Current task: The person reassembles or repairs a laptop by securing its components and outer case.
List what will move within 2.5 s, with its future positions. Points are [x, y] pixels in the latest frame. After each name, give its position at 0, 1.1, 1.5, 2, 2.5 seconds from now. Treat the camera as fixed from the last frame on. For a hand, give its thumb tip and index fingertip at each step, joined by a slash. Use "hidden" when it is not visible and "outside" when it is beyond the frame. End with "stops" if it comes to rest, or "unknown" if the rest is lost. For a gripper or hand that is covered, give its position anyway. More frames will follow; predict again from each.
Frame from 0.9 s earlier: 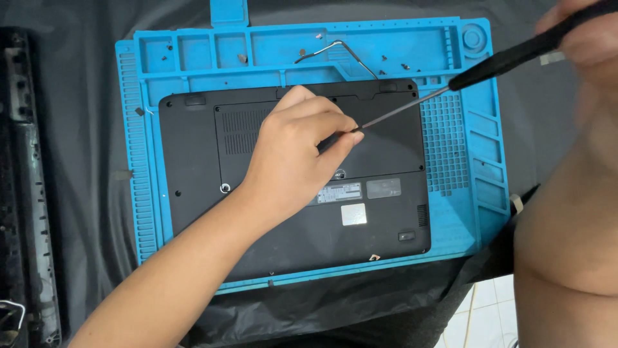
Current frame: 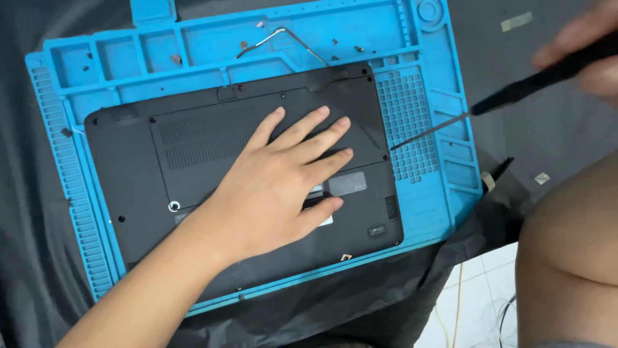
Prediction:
black-handled screwdriver: [521, 90] [498, 108] [489, 86] [473, 168] [474, 130]
tiny black screw: [392, 149] [391, 160] [393, 160] [400, 161] [397, 163]
right hand: [567, 77]/[555, 51] [509, 120]/[517, 39] [521, 80]/[507, 15] [498, 171]/[491, 121] [513, 124]/[513, 61]

